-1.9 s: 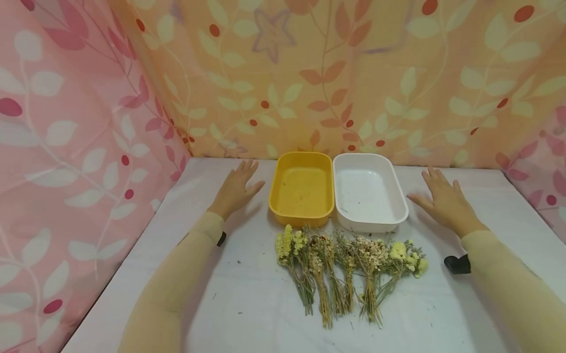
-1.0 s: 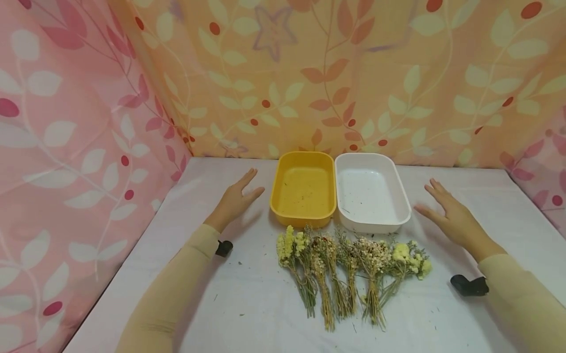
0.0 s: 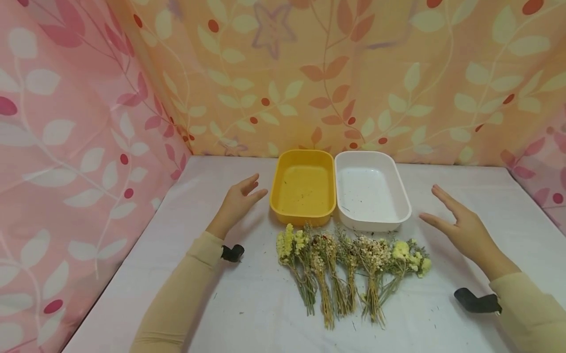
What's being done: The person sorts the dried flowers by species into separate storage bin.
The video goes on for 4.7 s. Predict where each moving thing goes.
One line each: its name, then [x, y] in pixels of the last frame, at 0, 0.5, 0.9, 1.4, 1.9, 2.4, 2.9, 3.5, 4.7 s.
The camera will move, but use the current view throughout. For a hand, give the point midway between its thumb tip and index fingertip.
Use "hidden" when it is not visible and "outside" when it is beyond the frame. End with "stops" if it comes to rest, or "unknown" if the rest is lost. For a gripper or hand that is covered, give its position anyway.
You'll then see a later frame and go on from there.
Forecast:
left hand: [262, 181] [261, 186] [263, 188] [265, 190] [267, 193] [271, 196] stops
right hand: [430, 200] [434, 210] [433, 221] [429, 237] [424, 249] [419, 260] [408, 275] [402, 283] [399, 276]

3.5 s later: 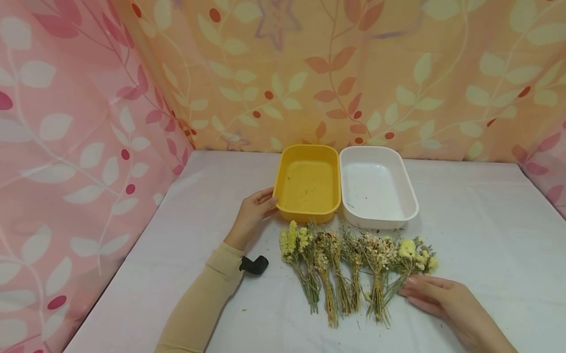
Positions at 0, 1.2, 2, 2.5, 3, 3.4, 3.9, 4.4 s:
small yellow dried flower bunch: [411, 262] [415, 261] [436, 247] [421, 212] [407, 185] [392, 177] [375, 173] [367, 175]
right hand: [408, 283] [405, 276] [427, 263] [415, 228] [399, 200] [387, 188] [371, 184] [362, 184]

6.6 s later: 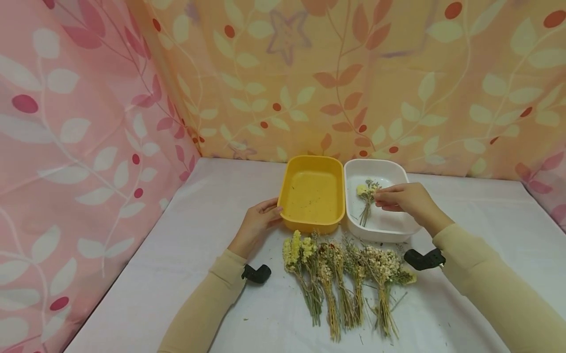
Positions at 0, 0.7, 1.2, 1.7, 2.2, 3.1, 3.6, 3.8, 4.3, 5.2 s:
right hand: [375, 195] [385, 225] [394, 249] [393, 277] [391, 288] [385, 298] [379, 300] [374, 299] [366, 295] [370, 292]

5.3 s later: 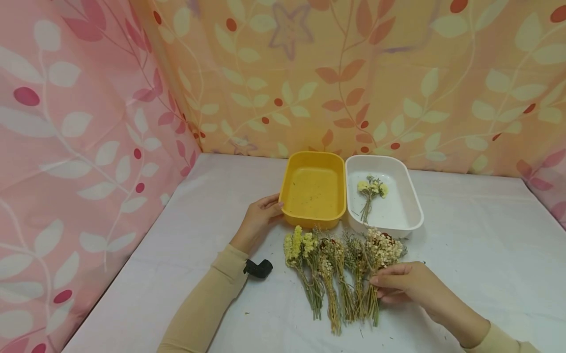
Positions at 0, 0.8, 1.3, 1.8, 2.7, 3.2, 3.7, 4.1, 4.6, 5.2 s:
cream and brown dried flower bunch: [377, 265] [371, 219] [351, 197] [333, 182] [312, 179] [307, 181] [303, 188] stops
right hand: [371, 284] [365, 237] [345, 212] [329, 194] [309, 189] [304, 191] [301, 199] [302, 200] [304, 196] [323, 205]

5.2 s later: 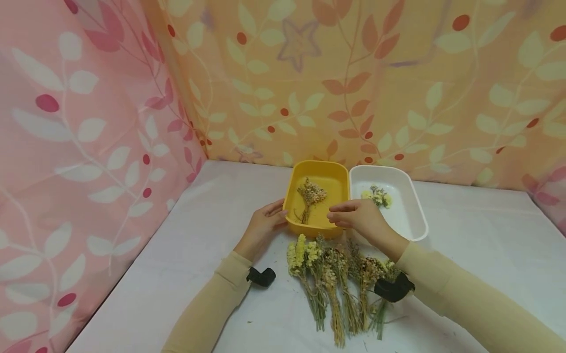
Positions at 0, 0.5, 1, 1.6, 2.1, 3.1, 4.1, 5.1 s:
yellow dried flower bunch with green stems: [386, 281] [386, 281] [386, 281] [386, 281] [386, 281] [386, 281] [401, 281] [416, 267]
right hand: [327, 213] [349, 226] [361, 243] [380, 257] [394, 278] [391, 305] [384, 298] [398, 289]

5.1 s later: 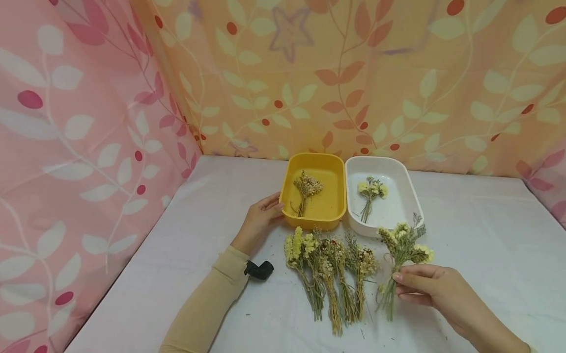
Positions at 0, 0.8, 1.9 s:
yellow dried flower bunch with green stems: [399, 260] [401, 208] [378, 180]
right hand: [394, 280] [402, 226] [379, 190]

